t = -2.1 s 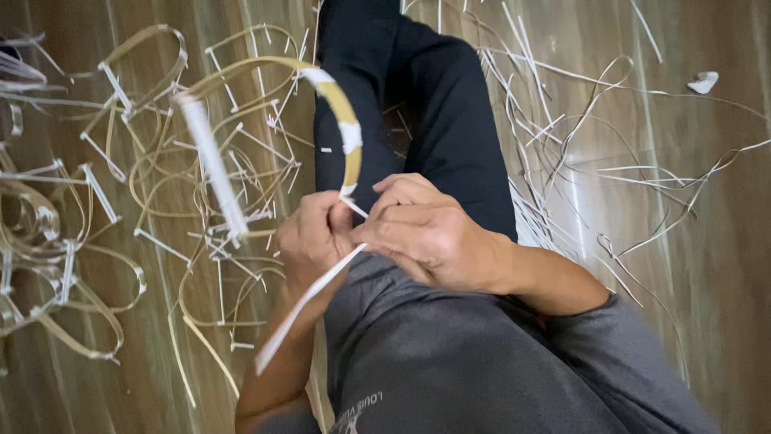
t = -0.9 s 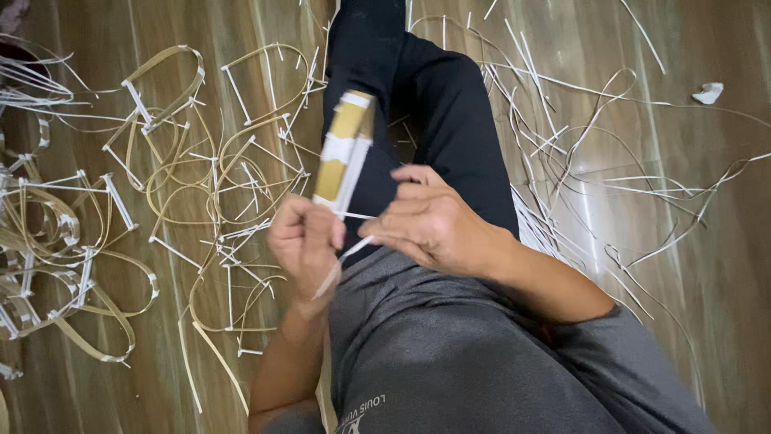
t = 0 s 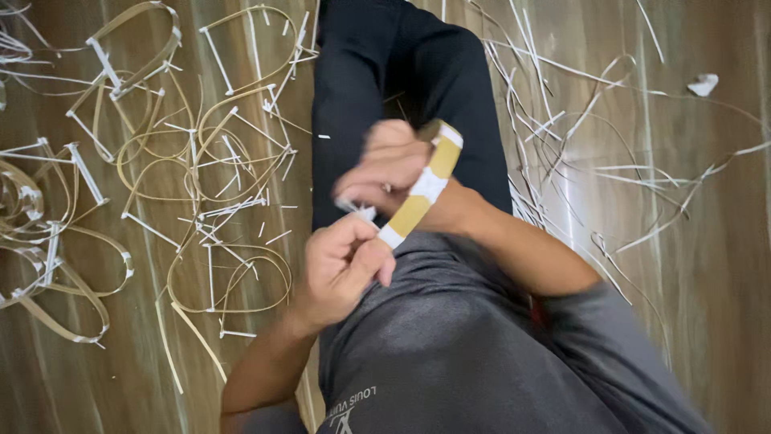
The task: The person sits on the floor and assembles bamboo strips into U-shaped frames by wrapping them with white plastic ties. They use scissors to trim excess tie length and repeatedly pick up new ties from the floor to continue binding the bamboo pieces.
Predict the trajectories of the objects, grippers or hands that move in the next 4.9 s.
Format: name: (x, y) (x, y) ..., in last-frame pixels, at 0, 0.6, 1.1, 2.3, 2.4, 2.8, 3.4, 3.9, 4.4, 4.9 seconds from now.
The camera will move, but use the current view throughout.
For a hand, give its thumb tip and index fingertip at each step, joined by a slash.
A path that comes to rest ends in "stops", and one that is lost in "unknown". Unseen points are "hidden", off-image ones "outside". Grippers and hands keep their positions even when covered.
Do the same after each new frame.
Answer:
bound U-shaped bamboo frame: (419, 190) (349, 158) (314, 139) (331, 169) (329, 171) (306, 170) (316, 247) (344, 259) (323, 283) (329, 303)
white plastic tie: (357, 211) (246, 207) (357, 230) (314, 205) (317, 196) (356, 193) (410, 189) (423, 213) (393, 258) (367, 226)
left hand: (374, 244)/(376, 253) (352, 221)/(359, 232) (334, 194)/(337, 197) (288, 195)/(292, 186) (304, 196)/(295, 188) (224, 164)/(240, 171) (353, 158)/(363, 137) (366, 182)/(379, 161) (375, 220)/(375, 213) (356, 235)/(349, 230)
right hand: (344, 207)/(343, 194) (396, 229)/(388, 195) (381, 228)/(367, 221) (331, 198)/(319, 193) (330, 196)/(318, 191) (401, 220)/(388, 200) (370, 162)/(352, 152) (376, 178)/(358, 162) (374, 194)/(361, 180) (384, 219)/(364, 195)

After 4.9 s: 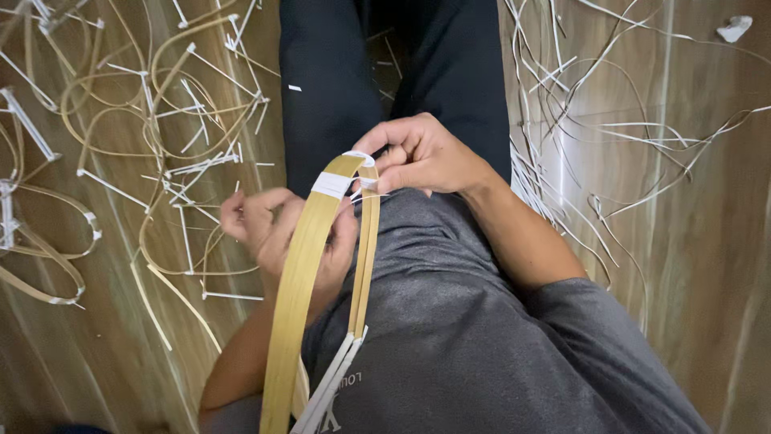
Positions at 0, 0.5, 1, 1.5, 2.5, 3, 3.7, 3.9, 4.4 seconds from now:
bound U-shaped bamboo frame: (319, 277) (315, 280) (307, 280) (313, 280) (300, 276) (300, 272) (315, 269) (313, 270) (294, 278)
white plastic tie: (359, 193) (353, 200) (353, 203) (365, 190) (363, 195) (371, 198) (358, 180) (362, 191) (308, 176)
left hand: (346, 205)/(339, 199) (369, 217)/(363, 202) (368, 220)/(364, 197) (367, 218)/(362, 203) (367, 211)/(357, 202) (355, 200)/(343, 187) (343, 176)/(336, 169) (343, 174)/(335, 170) (274, 157)/(267, 156)
right hand: (377, 184)/(355, 156) (382, 188)/(357, 159) (381, 193)/(355, 162) (380, 195)/(359, 174) (376, 195)/(354, 171) (377, 192)/(353, 161) (362, 194)/(342, 138) (350, 209)/(344, 206) (341, 222)/(329, 221)

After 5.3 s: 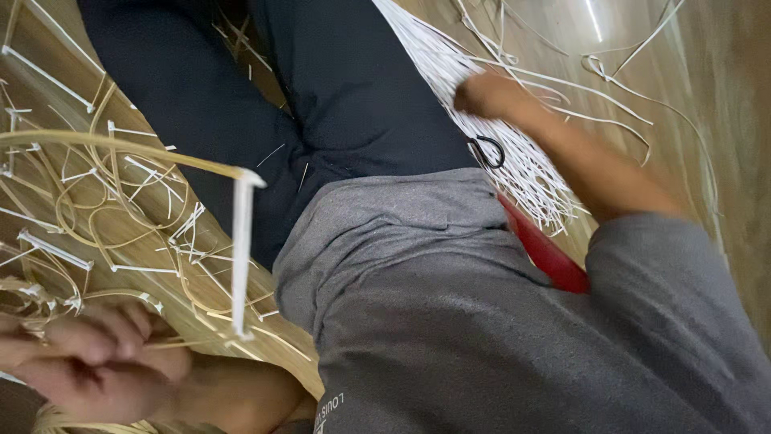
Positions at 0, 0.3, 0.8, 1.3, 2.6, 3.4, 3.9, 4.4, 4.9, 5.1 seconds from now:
bound U-shaped bamboo frame: (120, 211) (111, 216) (95, 245) (83, 258) (100, 234) (105, 241) outside (181, 286) hidden hidden
white plastic tie: hidden hidden hidden hidden outside (54, 124) hidden hidden hidden hidden
black scissors: (485, 151) (497, 131) (520, 88) (552, 28) (318, 139) (69, 233) (74, 146) outside hidden hidden
left hand: (21, 359)/(35, 324) (49, 344)/(16, 291) (35, 355)/outside (16, 327)/outside (111, 320)/(61, 258) (117, 317)/(106, 245) (15, 390)/outside (157, 286)/(163, 286) (10, 350)/(14, 347) (107, 254)/(112, 252)
right hand: (452, 108)/(452, 102) (469, 140)/(474, 127) (461, 137)/(475, 128) (540, 65)/(577, 36) (348, 144)/(316, 121) (213, 188)/(150, 143) (159, 124)/(194, 108) outside (448, 54)/(446, 31) (433, 71)/(434, 50)

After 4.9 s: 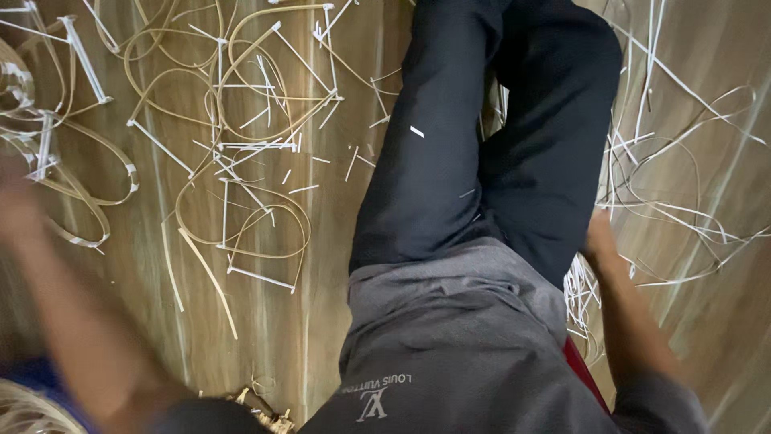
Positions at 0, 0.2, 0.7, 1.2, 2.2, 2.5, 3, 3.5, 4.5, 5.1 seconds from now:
bunch of U-shaped bamboo frames: (217, 84) (217, 84) (217, 84) (224, 77) (329, 109) (345, 98) (358, 125) (369, 132) (382, 117) (384, 104)
single U-shaped bamboo frame: hidden hidden hidden hidden hidden hidden hidden (314, 127) (289, 133) (237, 147)
left hand: (29, 155)/(31, 154) (188, 138)/(189, 138) (237, 99)/(197, 90) (239, 97)/(227, 104) (340, 176)/(341, 163) (348, 193)/(352, 186) (354, 214)/(358, 206) (342, 211)/(345, 203) (329, 209)/(338, 195) (220, 182)/(224, 175)
right hand: (556, 214)/(562, 199) (538, 215)/(545, 202) (533, 224)/(541, 215) (534, 225)/(541, 218) (563, 197)/(570, 193) (620, 135)/(632, 124) (427, 123)/(428, 76) (423, 128)/(409, 129) (364, 136)/(369, 92) (400, 83)/(380, 49)

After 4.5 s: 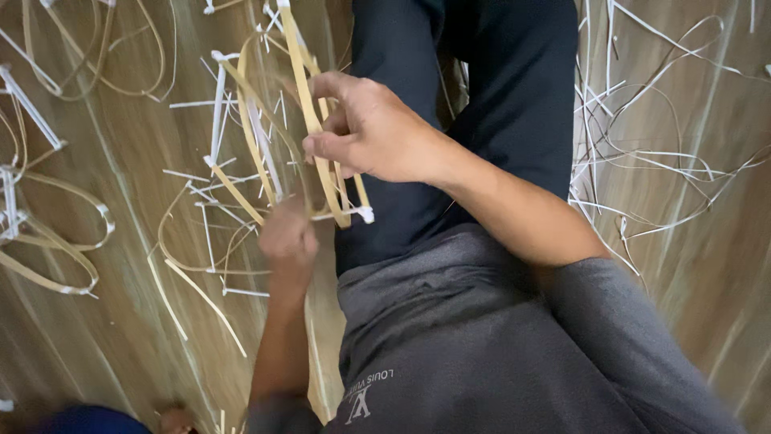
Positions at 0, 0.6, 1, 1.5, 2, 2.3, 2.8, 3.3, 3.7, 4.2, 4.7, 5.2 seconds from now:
bunch of U-shaped bamboo frames: (316, 121) (310, 109) (329, 105) (325, 137) (296, 150) (290, 158) (290, 181) (286, 183) (285, 180) (290, 184) (294, 187) (299, 190)
single U-shaped bamboo frame: (247, 145) (201, 167) (214, 165) stops
left hand: (302, 216)/(308, 201) (190, 206)/(193, 198) (174, 198)/(120, 177) (336, 209)/(347, 205) (285, 188)/(300, 196) (272, 193)/(289, 207) (275, 202)/(287, 213) (261, 197)/(279, 212) (268, 194)/(281, 207) (274, 204)/(285, 220) (276, 199)/(288, 208) (275, 202)/(284, 219)
right hand: (311, 140)/(310, 91) (331, 80)/(306, 44) (325, 99)/(306, 52) (334, 53)/(323, 67) (306, 115)/(276, 105) (306, 118)/(270, 107) (306, 158)/(259, 148) (295, 177)/(264, 166) (297, 166)/(266, 155) (295, 162)/(262, 137) (295, 168)/(255, 144) (315, 176)/(306, 171)

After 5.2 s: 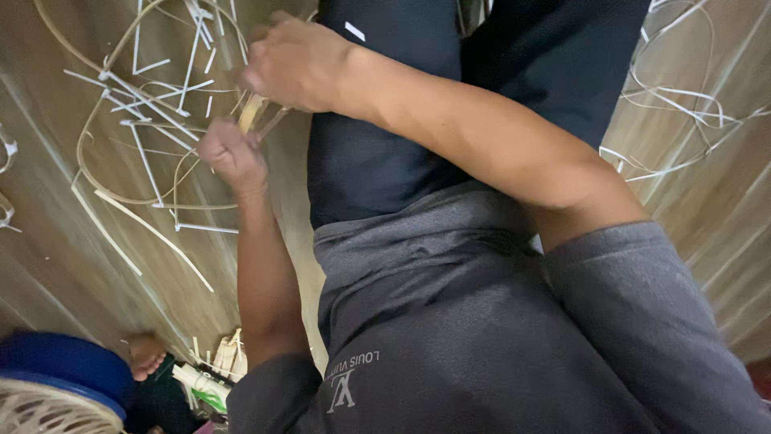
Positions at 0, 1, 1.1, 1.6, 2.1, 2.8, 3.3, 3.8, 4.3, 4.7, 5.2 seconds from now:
bunch of U-shaped bamboo frames: (257, 106) (278, 105) (265, 101) (248, 92) (246, 76) (257, 66) (257, 67) (229, 62) (150, 82) outside outside
left hand: (225, 120)/(239, 142) (268, 121)/(274, 128) (256, 116)/(260, 131) (231, 108)/(242, 130) (232, 90)/(246, 103) (240, 73)/(256, 94) (241, 78)/(254, 99) (191, 83)/(203, 84) outside outside outside
right hand: (277, 88)/(265, 80) (293, 91)/(293, 77) (281, 83)/(286, 77) (261, 72)/(247, 69) (257, 69)/(242, 67) (261, 61)/(251, 54) (270, 62)/(254, 56) (245, 67)/outside unknown

